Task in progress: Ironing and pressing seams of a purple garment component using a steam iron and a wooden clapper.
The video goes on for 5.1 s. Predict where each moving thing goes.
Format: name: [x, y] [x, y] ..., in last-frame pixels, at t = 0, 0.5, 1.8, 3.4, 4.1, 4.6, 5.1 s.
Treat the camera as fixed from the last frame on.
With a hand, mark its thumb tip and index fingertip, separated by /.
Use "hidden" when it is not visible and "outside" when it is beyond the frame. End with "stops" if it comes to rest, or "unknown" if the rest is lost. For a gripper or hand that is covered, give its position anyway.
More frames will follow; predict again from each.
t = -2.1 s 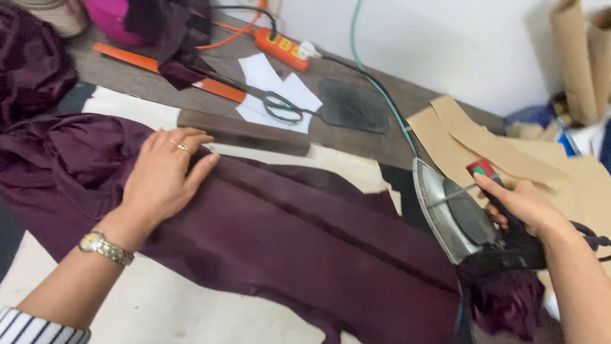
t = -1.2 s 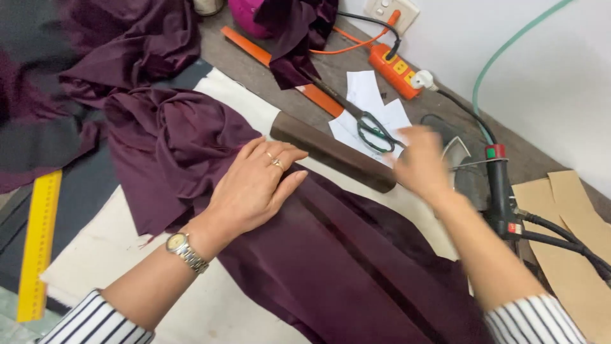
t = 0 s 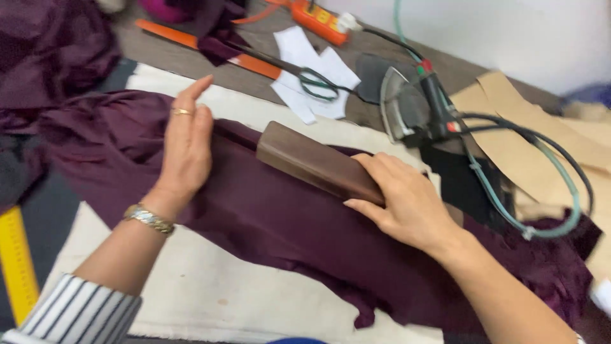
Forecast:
wooden clapper: [348, 177] [474, 267] [304, 111] [312, 116] stops
purple garment piece with seams: [282, 205] [282, 205] [282, 205] hidden [312, 218] [318, 209] [316, 193]
left hand: [199, 109]/[211, 80] [303, 159]/[303, 128] [269, 148]/[259, 127] [485, 315]/[474, 298] [173, 135]/[169, 143] [181, 54]/[167, 61] [177, 9]/[162, 15]
right hand: [352, 204]/[354, 159] [477, 297]/[482, 259] [311, 115]/[311, 95] unknown

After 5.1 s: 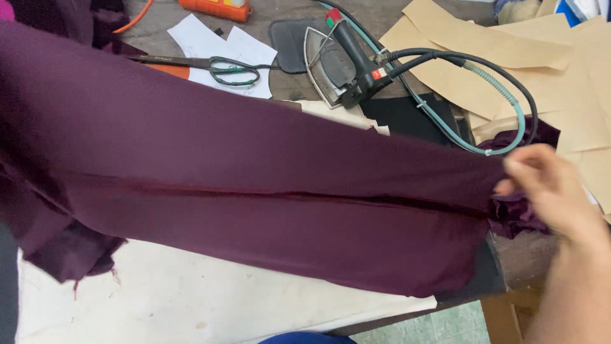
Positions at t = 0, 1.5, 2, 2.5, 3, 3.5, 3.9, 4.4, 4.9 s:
purple garment piece with seams: [258, 186] hidden [269, 195] [272, 199] [277, 204] [280, 202] [279, 198] [269, 199] [269, 199]
right hand: [509, 164]/[511, 164] [500, 261]/[489, 267] [444, 272]/[440, 272] [489, 267]/[481, 273] [438, 176]/[433, 170] [432, 171]/[429, 168] [437, 161]/[437, 164] [397, 176]/[396, 149] [416, 175]/[417, 154]

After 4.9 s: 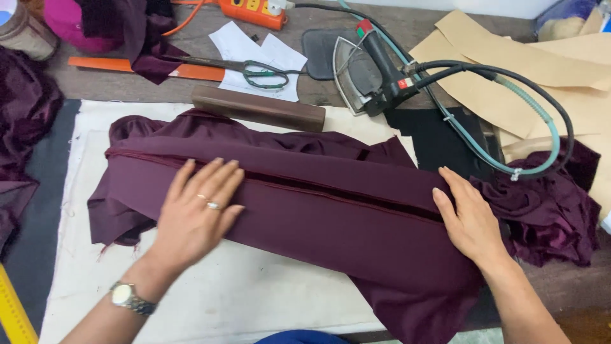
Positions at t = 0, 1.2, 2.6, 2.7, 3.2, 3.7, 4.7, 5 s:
steam iron: [370, 71] [394, 79] [374, 208] [348, 201] [190, 167] [156, 159] [410, 98] [362, 79]
left hand: [242, 205]/[240, 172] [168, 181]/[164, 150] [106, 163]/[126, 147] [104, 163]/[129, 149] [89, 174]/[126, 163] [22, 212]/[46, 194] [192, 139]/[176, 118] [186, 139]/[169, 120]
right hand: [437, 192]/[440, 170] [386, 46]/[404, 66] [364, 193]/[406, 207] [338, 186]/[390, 196] [148, 139]/[224, 136] [99, 136]/[179, 118] [404, 55]/[420, 68] [364, 49]/[379, 61]

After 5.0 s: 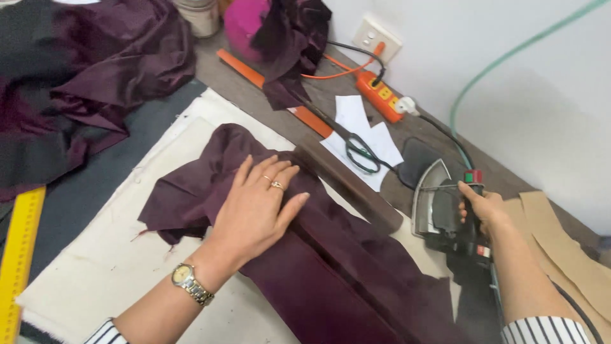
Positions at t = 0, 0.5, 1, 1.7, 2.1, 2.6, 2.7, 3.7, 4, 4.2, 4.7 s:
wooden clapper: [348, 185] [340, 183] [350, 195] outside outside [137, 128] [129, 141] [198, 170] [238, 188] stops
purple garment piece with seams: [310, 263] [310, 263] [310, 263] [310, 263] [310, 263] [310, 263] [310, 263] [336, 282] [343, 299] [322, 318] [329, 301]
left hand: [306, 197]/[296, 168] [276, 179]/[277, 150] [200, 159]/[217, 132] [274, 182]/[283, 161] outside/[344, 296] [132, 159]/[100, 141] [118, 166]/[86, 148] [263, 131]/[257, 132] [161, 145]/[158, 144] [171, 173]/[178, 168] [237, 175]/[241, 160]
right hand: [459, 183]/[466, 199] [345, 194]/[360, 170] [355, 225]/[376, 187] outside/[434, 324] outside/[398, 335] outside outside outside outside outside outside

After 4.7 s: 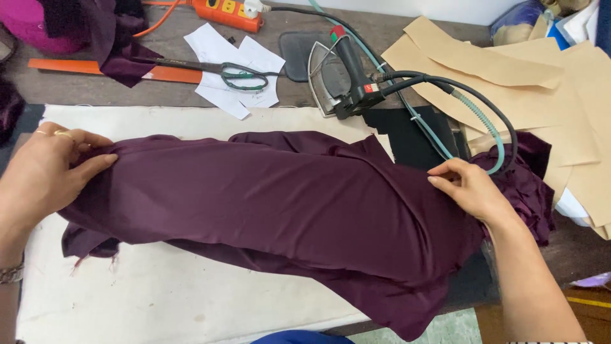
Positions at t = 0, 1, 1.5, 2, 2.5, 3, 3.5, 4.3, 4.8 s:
steam iron: [342, 75] [342, 75] [342, 75] [342, 75] [342, 75] [342, 75] [343, 76] [444, 167] [384, 192]
purple garment piece with seams: [272, 210] [278, 211] [274, 210] [278, 204] [275, 203] [283, 212] [274, 197] [268, 203] [245, 195]
left hand: [113, 160]/[110, 147] [130, 133]/[116, 153] [99, 143]/[79, 153] [107, 175]/[105, 167] [88, 183]/[81, 179] [126, 141]/[125, 143] [121, 143]/[129, 148] [84, 146]/[84, 170] [39, 196]/[41, 220]
right hand: [431, 180]/[428, 178] [459, 188]/[457, 184] [447, 202]/[457, 201] [461, 236]/[460, 245] [500, 270]/[495, 273] [410, 138]/[412, 121] [343, 52]/[348, 60] [463, 135]/[494, 161] [386, 175]/[418, 186]

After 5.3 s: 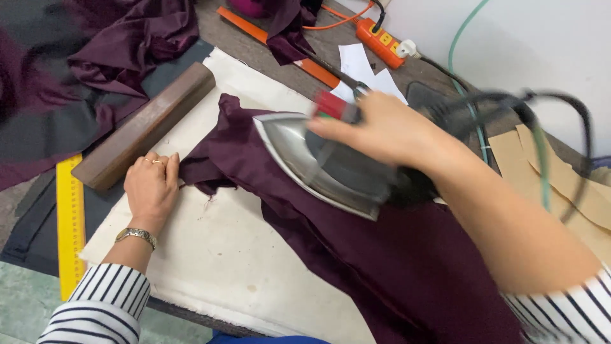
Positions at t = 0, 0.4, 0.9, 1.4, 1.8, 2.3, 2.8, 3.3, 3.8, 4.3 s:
steam iron: [334, 161] [330, 183] [497, 275] [500, 168] [445, 137] [450, 131] stops
purple garment piece with seams: [353, 239] [353, 239] [353, 239] [353, 239] [353, 239] [353, 239] [372, 236] [326, 225] [329, 219] hidden
left hand: [175, 157]/[169, 172] [172, 156]/[166, 173] [170, 156]/[164, 172] [166, 162]/[159, 176] [170, 163]/[164, 181] [216, 121]/[220, 110] [265, 102]/[258, 99] [188, 113]/[186, 116] [251, 106]/[247, 98] unknown
right hand: [311, 127]/[358, 138] [292, 161]/[366, 156] [503, 250]/[545, 280] [506, 139]/[517, 155] [455, 108]/[458, 126] [518, 270]/[504, 254] [545, 300]/[540, 299] outside [513, 261]/[508, 262] [582, 318]/[572, 319]

